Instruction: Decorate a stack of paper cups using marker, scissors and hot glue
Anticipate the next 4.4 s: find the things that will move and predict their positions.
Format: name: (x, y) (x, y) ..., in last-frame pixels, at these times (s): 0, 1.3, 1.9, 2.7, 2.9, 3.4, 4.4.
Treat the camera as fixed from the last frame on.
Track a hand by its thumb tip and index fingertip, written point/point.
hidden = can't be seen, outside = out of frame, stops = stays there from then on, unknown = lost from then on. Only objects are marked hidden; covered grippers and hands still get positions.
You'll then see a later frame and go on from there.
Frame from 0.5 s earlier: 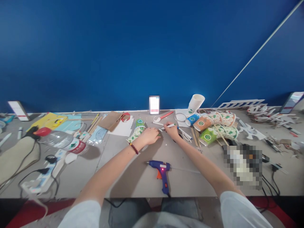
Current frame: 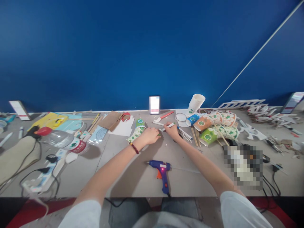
white marker with green cap: (170, 126) (175, 123) (176, 142) (178, 157) (174, 155) (167, 141) (179, 130)
left hand: (161, 136)/(157, 136) (160, 135)/(155, 139) (163, 147)/(158, 148) (168, 162)/(165, 168) (167, 163)/(162, 168) (136, 130)/(131, 127) (134, 126)/(132, 124)
right hand: (164, 125)/(166, 129) (169, 119)/(172, 125) (169, 135)/(173, 142) (166, 151)/(173, 158) (164, 148)/(170, 157) (166, 143)/(168, 142) (182, 133)/(181, 131)

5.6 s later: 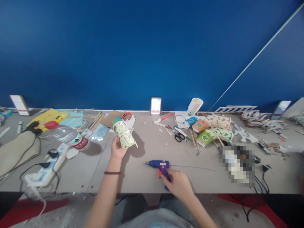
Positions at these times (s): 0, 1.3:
stack of green leaf-patterned paper cups: (123, 132) (138, 132)
blue hot glue gun with orange trigger: (162, 168) (174, 146)
left hand: (118, 134)/(124, 130) (133, 130)/(139, 128)
right hand: (164, 176)/(170, 183) (168, 157)/(166, 152)

